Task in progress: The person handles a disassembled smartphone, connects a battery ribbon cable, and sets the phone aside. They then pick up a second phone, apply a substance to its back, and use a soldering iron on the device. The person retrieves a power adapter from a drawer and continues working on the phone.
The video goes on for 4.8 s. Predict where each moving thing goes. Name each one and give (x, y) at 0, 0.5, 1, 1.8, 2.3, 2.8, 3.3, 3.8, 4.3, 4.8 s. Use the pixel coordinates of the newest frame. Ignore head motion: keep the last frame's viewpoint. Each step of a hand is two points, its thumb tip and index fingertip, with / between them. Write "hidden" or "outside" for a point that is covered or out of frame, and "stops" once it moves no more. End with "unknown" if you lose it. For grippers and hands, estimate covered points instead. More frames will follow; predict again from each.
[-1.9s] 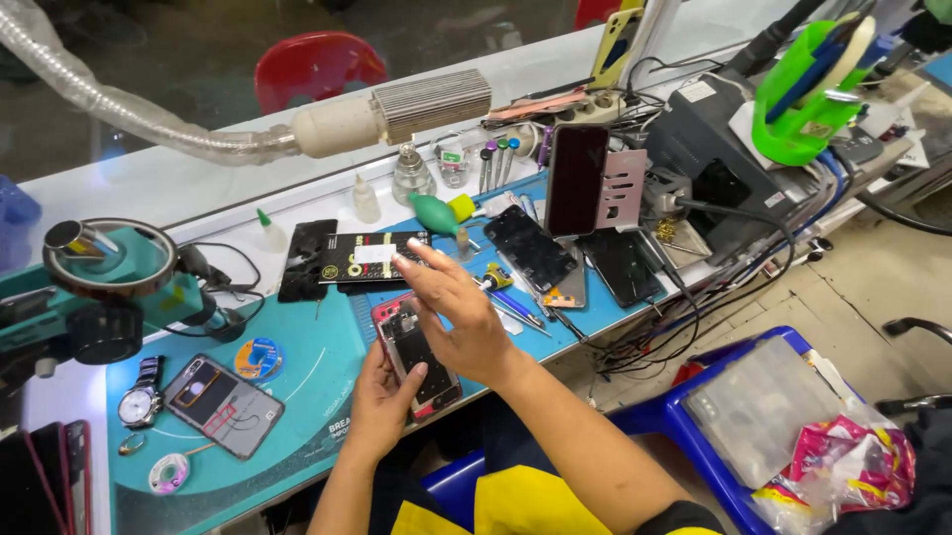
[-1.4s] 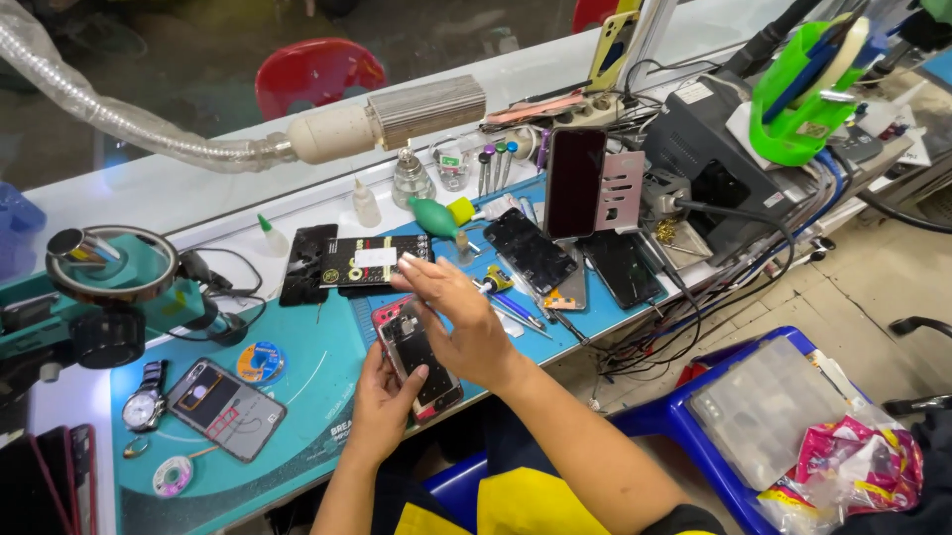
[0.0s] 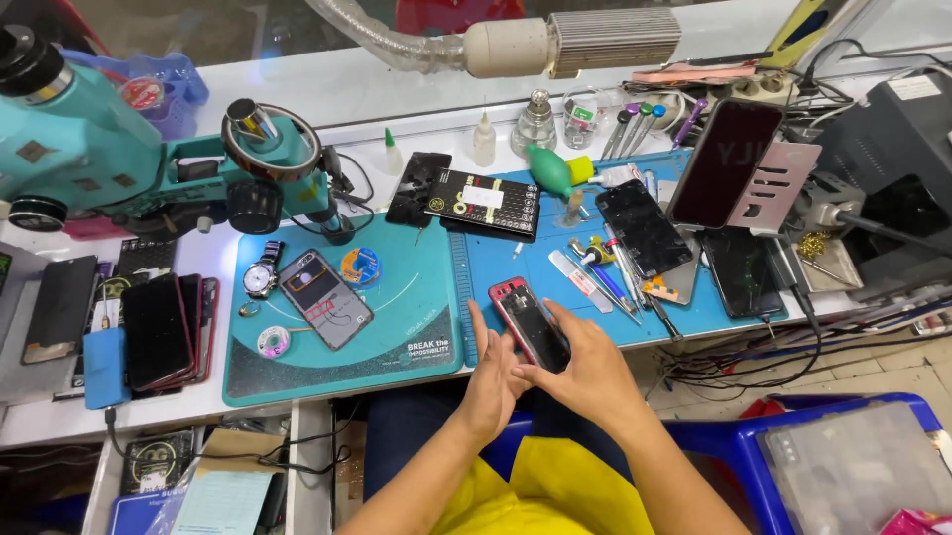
blue corded tool with metal tip: (104, 367) (104, 367) (104, 367) (42, 465) (625, 392) (645, 368) (664, 346) (629, 343) (584, 354) (583, 343)
light blue paper slip: (223, 502) (223, 502) (223, 502) (223, 502) (223, 502) (206, 519) (204, 509) (244, 488) stops
brown paper envelope: (242, 447) (242, 447) (242, 447) (242, 447) (242, 447) (249, 454) (246, 435) (251, 430) (257, 424) (257, 424)
small clear plastic bag: (168, 507) (168, 507) (168, 507) (168, 507) (168, 507) (168, 507) (172, 522) (176, 524) (179, 525) (183, 527)
left hand: (491, 333)/(468, 301) (495, 398)/(484, 351) (177, 408)/(204, 405) (18, 491)/(8, 464) (376, 490)/(399, 480) (282, 499)/(282, 476) (281, 486)/(265, 466) (211, 469)/(183, 455) (197, 479)/(160, 470) (201, 479)/(194, 474)
right hand: (517, 372)/(543, 300) (518, 361)/(531, 294) (485, 438)/(472, 417) (500, 452)/(483, 413) (613, 400)/(626, 346) (694, 346)/(656, 343) (680, 327)/(647, 296) (643, 326)/(614, 291) (592, 363)/(576, 302) (584, 357)/(584, 300)

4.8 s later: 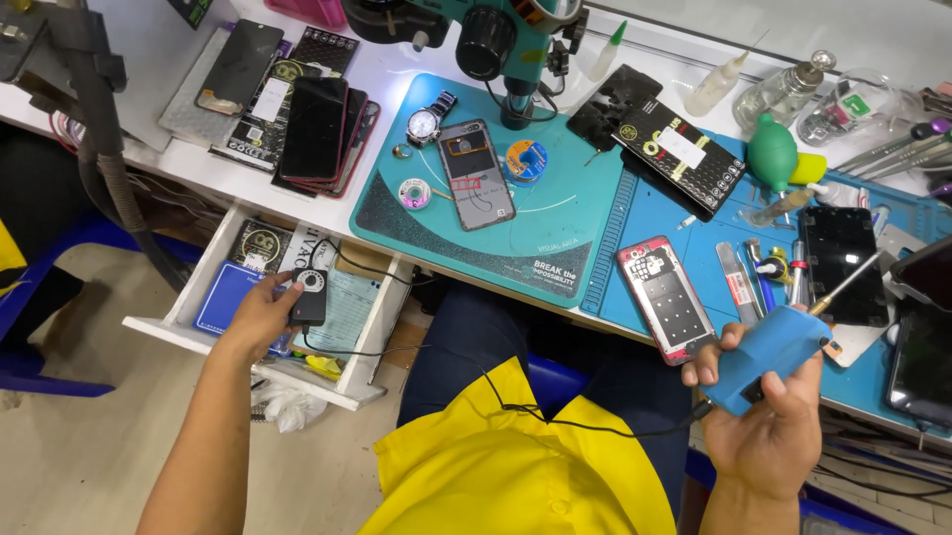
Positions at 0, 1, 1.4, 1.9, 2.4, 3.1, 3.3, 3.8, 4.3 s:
red disassembled phone frame: (666, 299) (666, 299) (666, 299) (666, 299) (666, 299) (617, 228) (618, 235) (609, 225) (615, 240)
blue corded tool with metal tip: (765, 358) (797, 387) (818, 385) (746, 351) (704, 347) (729, 320) (713, 325) (725, 318) (723, 315)
black power adapter with dial: (309, 296) (347, 317) (339, 318) (350, 324) stops
left hand: (300, 283)/(291, 276) (345, 311)/(337, 289) (333, 313)/(323, 282) (584, 337)/(592, 364) (644, 347)/(647, 359) (663, 236)/(649, 194) (666, 253)/(653, 199) (664, 218)/(635, 184) (669, 242)/(642, 194)
right hand: (770, 375)/(787, 315) (839, 374)/(824, 317) (881, 387)/(824, 323) (663, 347)/(751, 327) (647, 348)/(724, 333) (703, 314)/(726, 298) (687, 319)/(710, 309) (698, 312)/(719, 305) (695, 308)/(719, 305)

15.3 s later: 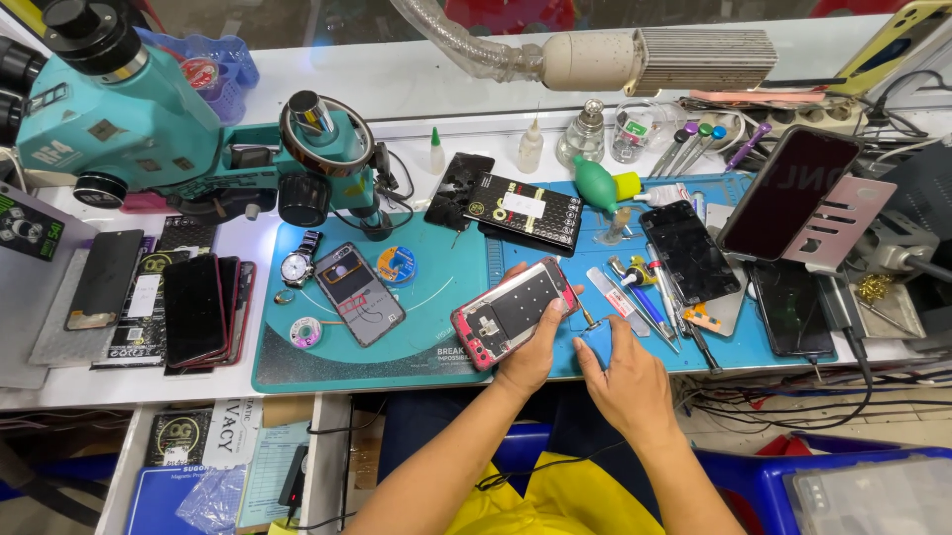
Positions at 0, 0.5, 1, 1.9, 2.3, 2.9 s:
left hand: (555, 301)/(529, 266) (551, 296)/(515, 262) (559, 296)/(525, 261) (558, 301)/(524, 266) (551, 295)/(515, 263) (539, 292)/(503, 263)

